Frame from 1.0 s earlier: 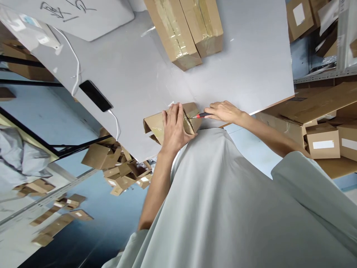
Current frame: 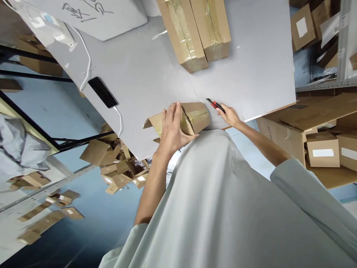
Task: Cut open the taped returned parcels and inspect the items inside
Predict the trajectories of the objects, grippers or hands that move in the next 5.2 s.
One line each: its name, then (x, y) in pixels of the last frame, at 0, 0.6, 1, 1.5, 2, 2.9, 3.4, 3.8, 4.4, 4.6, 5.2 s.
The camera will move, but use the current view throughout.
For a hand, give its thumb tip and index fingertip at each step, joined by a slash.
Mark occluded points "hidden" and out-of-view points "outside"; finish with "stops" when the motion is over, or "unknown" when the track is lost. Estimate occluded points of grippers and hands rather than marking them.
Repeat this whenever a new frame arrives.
brown cardboard parcel: (181, 121) (184, 122) (179, 124) (172, 129) (175, 126) (179, 123) (157, 125) (162, 129) (158, 120) (155, 125) (153, 127)
red and black utility knife: (218, 106) (203, 117) (160, 139) (152, 140) (186, 126) (202, 122) stops
left hand: (202, 136)/(180, 101) (188, 139)/(170, 114) (188, 136)/(168, 109) (187, 137)/(167, 108) (186, 137)/(168, 111) (180, 136)/(176, 124) (160, 137)/(164, 135) (162, 142)/(167, 139) (167, 136)/(170, 135) (172, 137)/(175, 131) (162, 136)/(159, 129)
right hand: (215, 107)/(215, 110) (215, 113)/(218, 111) (185, 126)/(188, 120) (181, 124)/(184, 122) (211, 114)/(211, 115) (209, 111)/(211, 109) (190, 114)/(192, 91) (186, 113)/(175, 95) (175, 86)/(179, 77) (171, 105)/(170, 101) (177, 122)/(177, 120)

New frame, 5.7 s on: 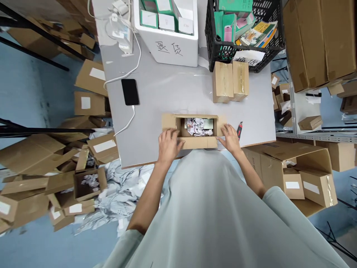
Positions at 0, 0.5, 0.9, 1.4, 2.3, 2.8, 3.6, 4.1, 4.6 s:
brown cardboard parcel: (195, 130) (199, 129) (198, 131) (198, 131) (198, 131) (198, 131) (198, 131) (198, 131) (186, 126)
green and pink product box: (205, 124) (205, 124) (205, 124) (200, 124) (199, 130) (197, 124) (234, 134) (222, 130) (225, 128)
left hand: (183, 140)/(181, 131) (202, 128)/(204, 124) (194, 126)/(193, 122) (195, 125)/(187, 120) (192, 126)/(190, 120) (185, 127)/(178, 119) (222, 143)/(220, 143) (213, 142)/(212, 138) (158, 129)/(167, 130)
right hand: (218, 136)/(219, 129) (214, 135)/(213, 129) (206, 133)/(205, 128) (206, 127)/(208, 122) (204, 125)/(202, 119) (213, 127)/(217, 119) (242, 126)/(242, 117) (224, 120)/(224, 116) (211, 120)/(203, 122)

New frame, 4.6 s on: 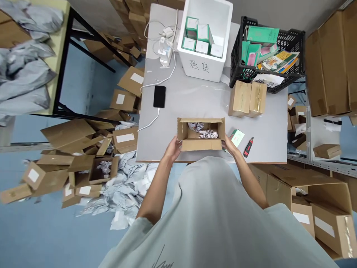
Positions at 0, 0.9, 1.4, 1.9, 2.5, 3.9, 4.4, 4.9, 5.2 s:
brown cardboard parcel: (201, 133) (154, 141) stops
green and pink product box: (237, 138) (237, 138) (235, 139) (223, 140) (212, 137) (214, 141) stops
left hand: (176, 133)/(183, 134) (102, 151)/(107, 147) (214, 139)/(214, 132) (217, 134)/(215, 134) (211, 131)/(210, 132) (210, 145)/(211, 139) (209, 145)/(210, 140) stops
right hand: (224, 131)/(216, 132) (198, 135)/(200, 132) (226, 146)/(239, 139) (228, 146)/(228, 135) (215, 148)/(217, 134) (216, 142)/(213, 138) (212, 143)/(209, 141) stops

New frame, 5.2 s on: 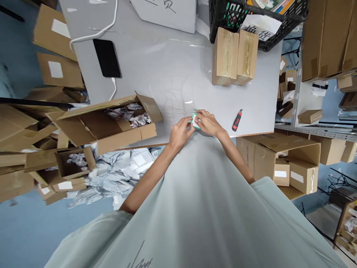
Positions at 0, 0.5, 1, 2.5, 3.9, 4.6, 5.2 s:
green and pink product box: (196, 120) (198, 121) (197, 122) (201, 118) (203, 120) (203, 123) (203, 118)
left hand: (191, 125)/(193, 119) (193, 124)/(193, 124) (191, 123)/(193, 122) (195, 118)/(196, 117) (195, 127)/(196, 118) (199, 130)/(202, 113) (200, 126)/(197, 119)
right hand: (195, 120)/(193, 121) (198, 121)/(197, 123) (196, 119)/(197, 118) (203, 120)/(199, 117) (201, 126)/(204, 115) (201, 129)/(201, 115) (203, 134)/(204, 126)

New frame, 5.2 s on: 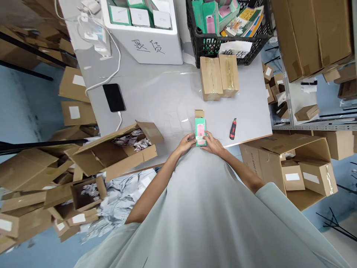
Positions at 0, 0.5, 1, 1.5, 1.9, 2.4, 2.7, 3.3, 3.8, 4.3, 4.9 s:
green and pink product box: (200, 132) (200, 131) (196, 131) (195, 138) (191, 143) (184, 148) (183, 148) (194, 141) (202, 135) (206, 131) (200, 132)
left hand: (198, 139)/(195, 133) (196, 138)/(193, 138) (194, 144)/(192, 131) (190, 154)/(192, 138) (185, 160)/(188, 141) (179, 164)/(183, 143) (176, 164)/(182, 147) (191, 159)/(183, 140) (201, 155)/(194, 141) (201, 150)/(198, 138) (203, 151)/(192, 139)
right hand: (202, 147)/(202, 139) (194, 130)/(201, 115) (200, 122)/(207, 107) (205, 113)/(198, 111) (202, 122)/(199, 123) (192, 129)/(196, 130) (187, 137)/(192, 125) (193, 129)/(201, 119) (202, 125)/(203, 113) (207, 120)/(208, 109) (199, 122)/(205, 106)

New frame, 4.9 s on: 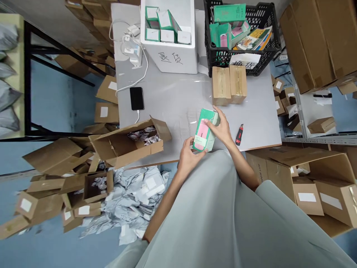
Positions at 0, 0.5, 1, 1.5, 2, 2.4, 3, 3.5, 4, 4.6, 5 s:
green and pink product box: (205, 130) (209, 132) (211, 131) (205, 134) (206, 142) (209, 134) (207, 133) (210, 131) (204, 134) (208, 136) (209, 136)
left hand: (206, 149)/(197, 137) (205, 149)/(204, 141) (206, 146)/(203, 142) (205, 151)/(201, 136) (202, 142)/(195, 129) (199, 149)/(192, 134) (195, 145)/(190, 132) (200, 143)/(203, 142) (193, 139)/(206, 142) (200, 136)/(202, 141) (199, 141)/(199, 139)
right hand: (204, 119)/(212, 106) (211, 118)/(212, 109) (214, 117)/(215, 113) (208, 138)/(207, 128) (214, 150)/(208, 147) (220, 140)/(224, 128) (219, 139)/(225, 131) (217, 119)/(216, 118) (211, 123)/(212, 125) (214, 127)/(213, 129) (216, 125)/(218, 128)

